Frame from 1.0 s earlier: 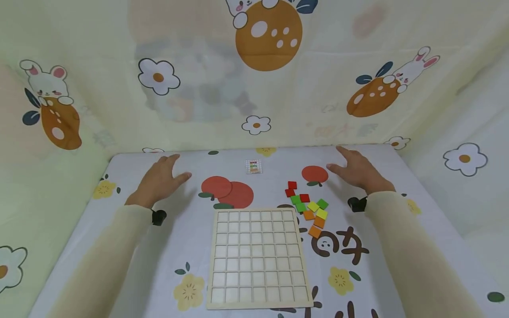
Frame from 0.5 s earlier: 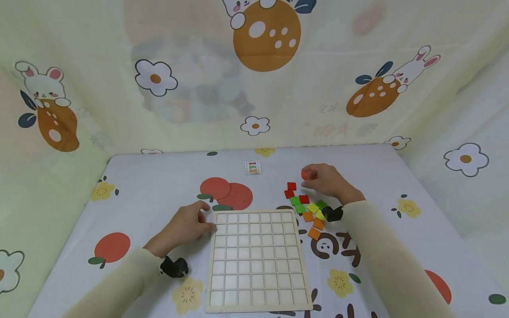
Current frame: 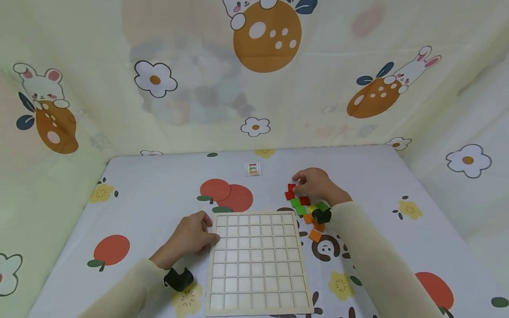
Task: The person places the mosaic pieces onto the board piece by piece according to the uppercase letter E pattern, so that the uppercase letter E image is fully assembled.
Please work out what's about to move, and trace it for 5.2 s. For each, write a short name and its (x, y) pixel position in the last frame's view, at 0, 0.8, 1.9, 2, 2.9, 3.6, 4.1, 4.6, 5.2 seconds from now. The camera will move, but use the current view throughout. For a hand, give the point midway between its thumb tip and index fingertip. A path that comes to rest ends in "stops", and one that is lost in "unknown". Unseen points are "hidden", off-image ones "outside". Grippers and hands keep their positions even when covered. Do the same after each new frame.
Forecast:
red square tile: (291, 187) (291, 187) (295, 187) (292, 187) (252, 218) (245, 221) stops
right hand: (300, 185) (300, 188) (300, 188) (297, 190) (259, 219) (253, 221) stops

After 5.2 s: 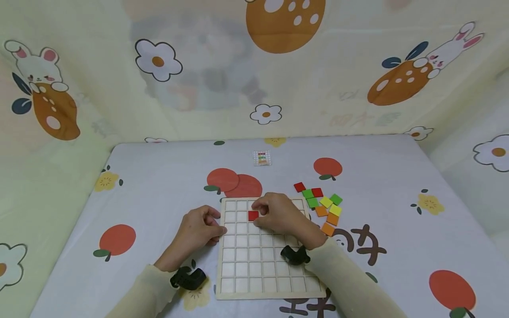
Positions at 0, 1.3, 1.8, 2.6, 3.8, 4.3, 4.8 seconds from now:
red square tile: (299, 187) (297, 186) (295, 183) (287, 193) (266, 214) stops
right hand: (262, 214) (303, 186) (301, 183) (294, 194) (273, 214) stops

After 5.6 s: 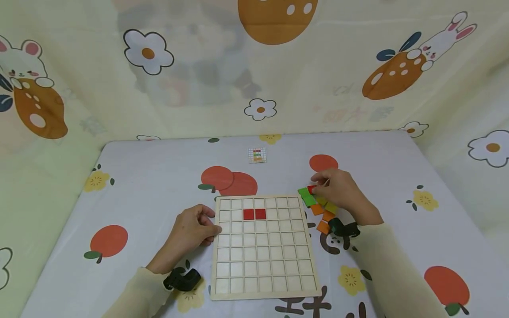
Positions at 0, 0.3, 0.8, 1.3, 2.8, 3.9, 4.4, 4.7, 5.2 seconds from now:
red square tile: (312, 189) (312, 189) (313, 187) (311, 187) (310, 185) (276, 212) stops
right hand: (318, 186) (318, 189) (318, 188) (316, 182) (314, 187) (283, 212) stops

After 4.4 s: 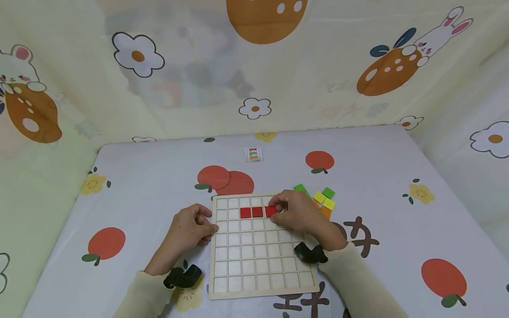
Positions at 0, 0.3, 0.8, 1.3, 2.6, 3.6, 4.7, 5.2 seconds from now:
yellow square tile: (328, 204) (328, 204) (328, 204) (328, 204) hidden (327, 201) (317, 205) (274, 219)
right hand: (279, 211) (278, 211) (277, 212) (278, 211) (327, 195) (333, 199) (323, 206) (282, 219)

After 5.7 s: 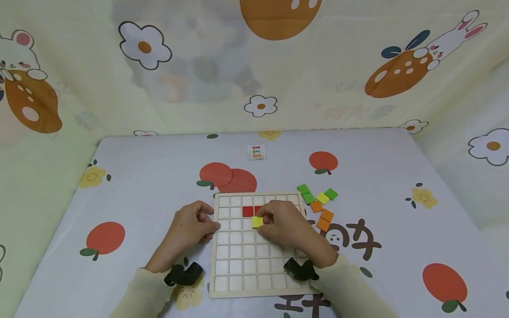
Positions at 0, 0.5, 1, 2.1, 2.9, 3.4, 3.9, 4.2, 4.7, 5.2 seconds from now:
green square tile: (303, 189) (303, 189) (303, 189) (303, 189) (303, 189) (303, 188) (303, 188) (304, 191) (306, 190) (279, 211)
right hand: (266, 223) (260, 224) (258, 223) (258, 222) (311, 187) (311, 186) (310, 187) (311, 191) (314, 192) (287, 212)

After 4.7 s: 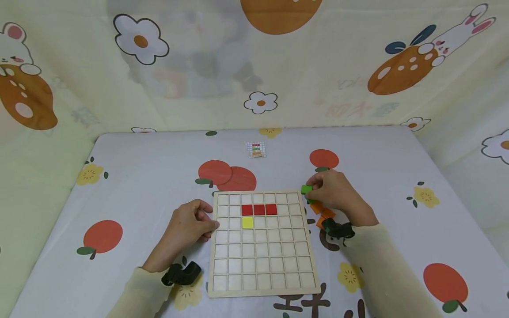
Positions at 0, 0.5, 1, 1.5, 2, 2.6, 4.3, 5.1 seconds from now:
green square tile: (306, 189) (279, 210) (253, 234) (248, 234) stops
green square tile: (310, 201) (310, 201) (310, 201) (310, 201) (310, 201) (310, 201) (306, 195) (294, 206)
right hand: (314, 191) (288, 210) (262, 234) (257, 234) (257, 234) (287, 209) (313, 194) (301, 206)

